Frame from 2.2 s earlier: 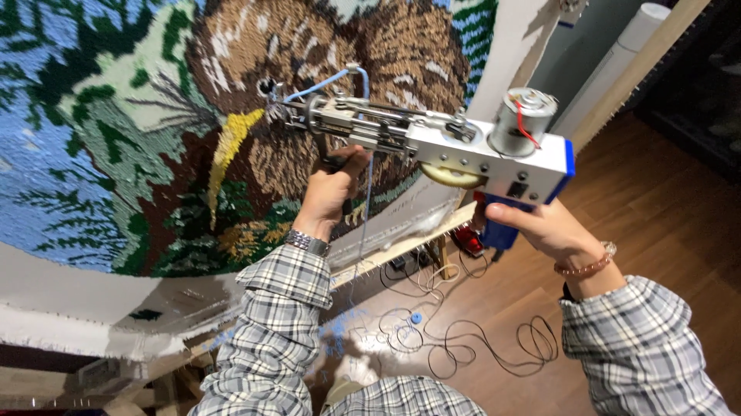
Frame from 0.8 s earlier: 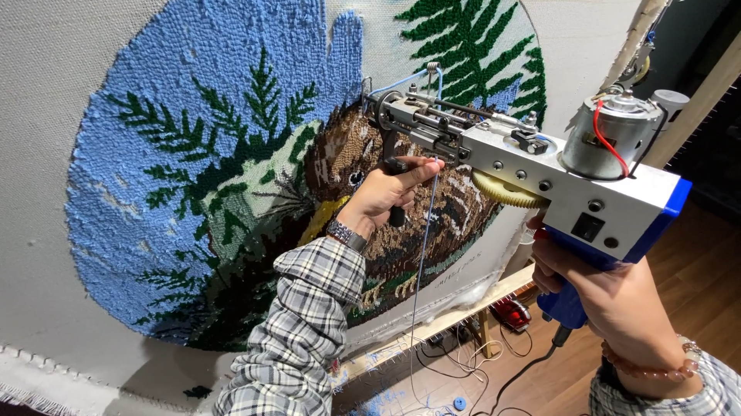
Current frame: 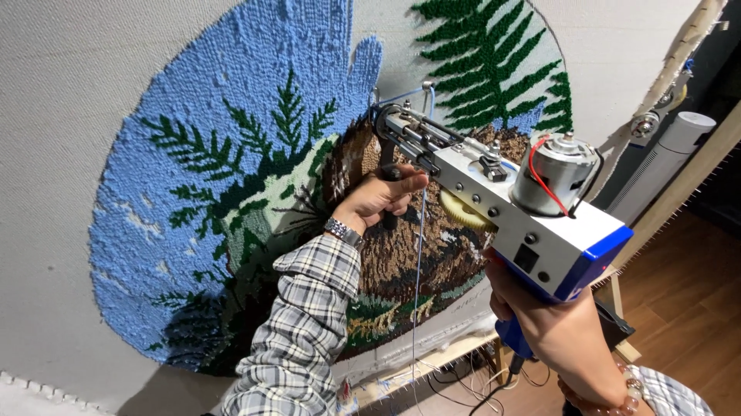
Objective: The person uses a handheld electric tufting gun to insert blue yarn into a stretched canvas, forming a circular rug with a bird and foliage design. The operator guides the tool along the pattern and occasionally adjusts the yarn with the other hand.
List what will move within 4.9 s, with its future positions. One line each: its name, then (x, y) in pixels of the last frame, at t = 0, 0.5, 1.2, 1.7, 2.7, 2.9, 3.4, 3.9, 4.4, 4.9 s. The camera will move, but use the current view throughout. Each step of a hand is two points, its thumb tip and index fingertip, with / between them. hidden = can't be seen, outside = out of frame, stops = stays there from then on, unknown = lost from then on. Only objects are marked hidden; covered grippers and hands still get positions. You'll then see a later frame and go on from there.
silver and blue tufting gun: (498, 208) (500, 203) (505, 197) (510, 193) (527, 175) (534, 173) (548, 168) (586, 180) (570, 204) (566, 209)
blue yarn strand: (423, 201) (425, 206) (443, 212) (429, 190) (451, 177) (441, 174) (455, 170) (453, 182) (453, 194) (459, 197)
left hand: (421, 183)/(416, 178) (419, 179)/(419, 173) (417, 169)/(422, 164) (419, 166)/(422, 159) (427, 150)/(427, 142) (431, 147)/(438, 140) (435, 145)/(423, 139) (457, 178)/(471, 177) (446, 195)/(464, 186) (359, 124)/(377, 124)
right hand: (489, 273)/(488, 274) (495, 290)/(486, 256) (498, 280)/(488, 249) (504, 278)/(496, 238) (522, 264)/(514, 218) (534, 265)/(521, 223) (544, 253)/(531, 206) (578, 277)/(555, 237) (563, 287)/(542, 251) (561, 284)/(541, 253)

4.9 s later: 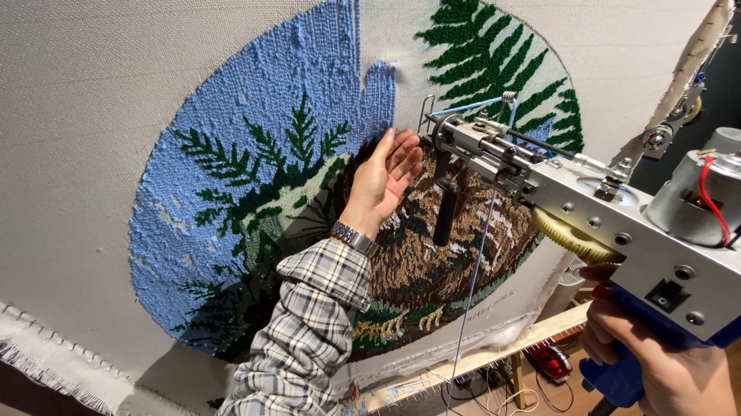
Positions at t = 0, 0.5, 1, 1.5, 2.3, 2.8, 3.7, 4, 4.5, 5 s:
silver and blue tufting gun: (608, 225) (589, 230) (566, 233) (535, 217) (530, 206) (541, 205) (547, 181) (560, 175) (572, 162) (572, 161)
blue yarn strand: (491, 208) (478, 214) (460, 227) (445, 226) (439, 226) (458, 213) (472, 190) (462, 194) (501, 206) (464, 179)
left hand: (392, 132)/(409, 132) (421, 212)/(450, 182) (455, 223)/(464, 206) (452, 208)/(454, 196) (462, 190)/(450, 171) (468, 188)/(462, 188) (469, 167)/(466, 168) (472, 162)/(470, 159) (469, 148)/(477, 145) (468, 159)/(480, 147)
right hand: (599, 304)/(578, 270) (586, 314)/(566, 279) (573, 318)/(583, 291) (539, 300)/(536, 269) (519, 283)/(516, 265) (527, 278)/(518, 257) (531, 261)/(517, 243) (542, 263)/(524, 241) (552, 262)/(543, 237) (551, 255)/(547, 256)

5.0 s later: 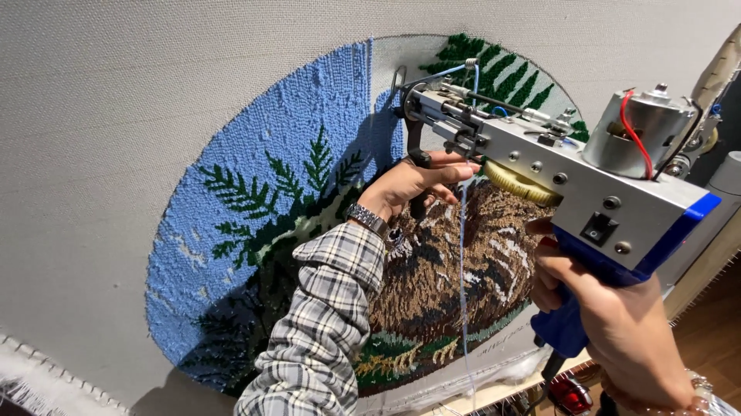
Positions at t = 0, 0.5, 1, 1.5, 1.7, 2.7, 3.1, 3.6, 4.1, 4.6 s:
silver and blue tufting gun: (563, 173) (592, 188) (548, 235) (526, 243) (519, 240) (495, 234) (507, 235) (511, 233) (553, 242) (588, 260)
blue yarn strand: (464, 192) (476, 199) (462, 240) (447, 251) (444, 250) (445, 242) (454, 249) (479, 261) (464, 237) (474, 240)
left hand: (468, 174)/(480, 163) (473, 187)/(483, 183) (459, 231)/(469, 226) (451, 238)/(458, 238) (453, 234)/(454, 234) (438, 210)/(435, 221) (442, 213)/(443, 216) (443, 198)/(445, 207) (461, 230)/(474, 224) (473, 237)/(484, 235)
right hand: (545, 258)/(542, 259) (583, 271)/(557, 249) (545, 308)/(539, 299) (525, 310)/(517, 299) (517, 306)/(514, 301) (491, 308)/(495, 282) (502, 305)/(497, 292) (499, 308)/(499, 285) (545, 315)/(528, 288) (583, 345)/(565, 348)

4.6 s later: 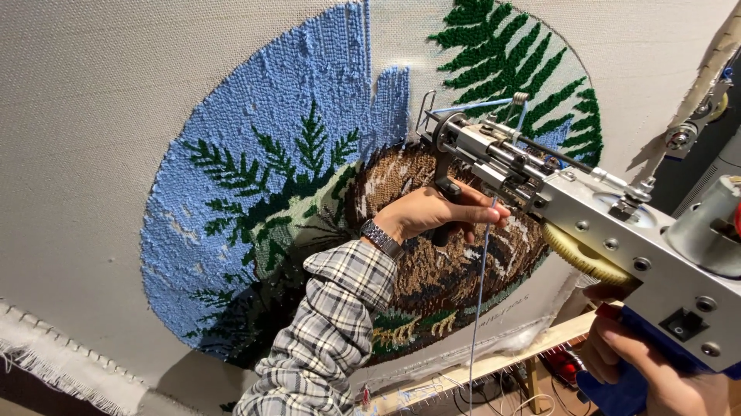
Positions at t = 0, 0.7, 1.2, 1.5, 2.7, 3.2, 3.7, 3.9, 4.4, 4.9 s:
silver and blue tufting gun: (619, 245) (551, 234) (502, 218) (506, 217) (524, 212) (539, 207) (558, 194) (561, 186) (574, 187) (619, 231)
blue yarn strand: (491, 222) (465, 233) (448, 224) (456, 254) (487, 248) (469, 220) (508, 227) (473, 206) (475, 184) (485, 206)
left hand: (493, 220)/(504, 218) (463, 227)/(468, 221) (440, 196)/(446, 199) (442, 193)/(446, 199) (452, 176)/(457, 184) (458, 170)/(462, 172) (466, 157)/(470, 150) (471, 151)/(451, 146) (462, 174)/(483, 156) (484, 199)/(502, 195)
right hand: (604, 333)/(585, 336) (544, 306)/(548, 306) (496, 294)/(499, 291) (501, 297)/(500, 280) (512, 300)/(527, 256) (524, 292)/(524, 278) (545, 281)/(551, 283) (546, 277)/(546, 270) (560, 282)/(559, 254) (602, 309)/(584, 283)

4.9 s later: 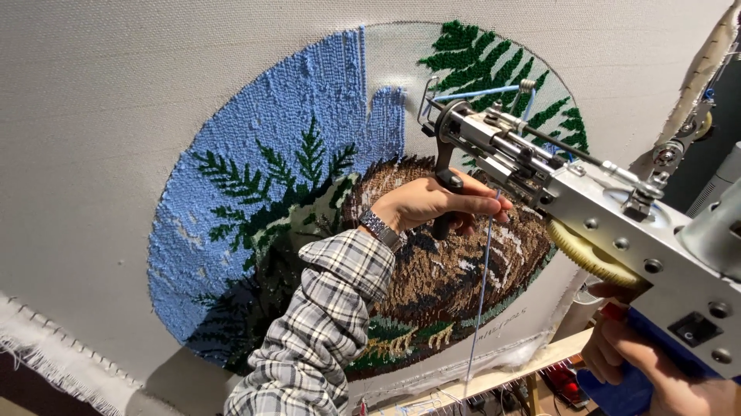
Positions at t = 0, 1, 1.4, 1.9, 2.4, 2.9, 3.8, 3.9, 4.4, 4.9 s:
silver and blue tufting gun: (625, 243) (560, 257) (564, 261) (557, 262) stops
blue yarn strand: (493, 217) (474, 234) (479, 236) (470, 238) (472, 237) (478, 239) (477, 240) stops
left hand: (493, 210)/(510, 207) (376, 122)/(375, 113) (360, 125)/(360, 125) (364, 120)/(363, 117) (368, 135)/(367, 129) (368, 148)/(370, 135) (372, 143)/(370, 146) (364, 143)/(363, 142) (380, 157)/(374, 140) (386, 161)/(375, 152)
right hand: (611, 320)/(591, 295) (641, 331)/(590, 325) (646, 335)/(583, 325) (628, 335)/(572, 332) (552, 334)/(562, 328) (560, 336)/(575, 335) (556, 339)/(571, 337) (562, 356)/(556, 336) (555, 338)/(568, 333) (554, 335)/(565, 319)

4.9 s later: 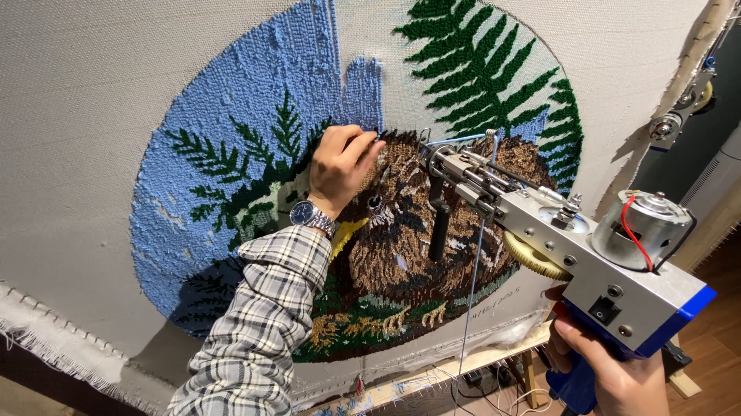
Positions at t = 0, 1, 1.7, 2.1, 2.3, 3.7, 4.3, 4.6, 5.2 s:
silver and blue tufting gun: (562, 248) (560, 251) (565, 243) (542, 232) (546, 233) (520, 199) (539, 214) (565, 229) (550, 225)
blue yarn strand: (482, 231) (479, 234) (474, 225) (455, 230) (457, 231) (457, 218) (462, 213) (469, 214) (467, 219)
left hand: (383, 144)/(372, 135) (378, 133)/(376, 128) (435, 207)/(440, 190) (459, 212)/(464, 208) (461, 213)/(466, 211) (461, 177)/(456, 168) (459, 197)/(466, 191) (462, 215)/(473, 201) (459, 211)/(469, 203)
right hand: (559, 324)/(572, 307) (560, 324)/(563, 316) (600, 326)/(609, 286) (548, 300)/(541, 286) (554, 305)/(548, 287) (510, 270)/(506, 257) (530, 285)/(532, 271) (583, 325)/(596, 276) (546, 292)/(541, 274)

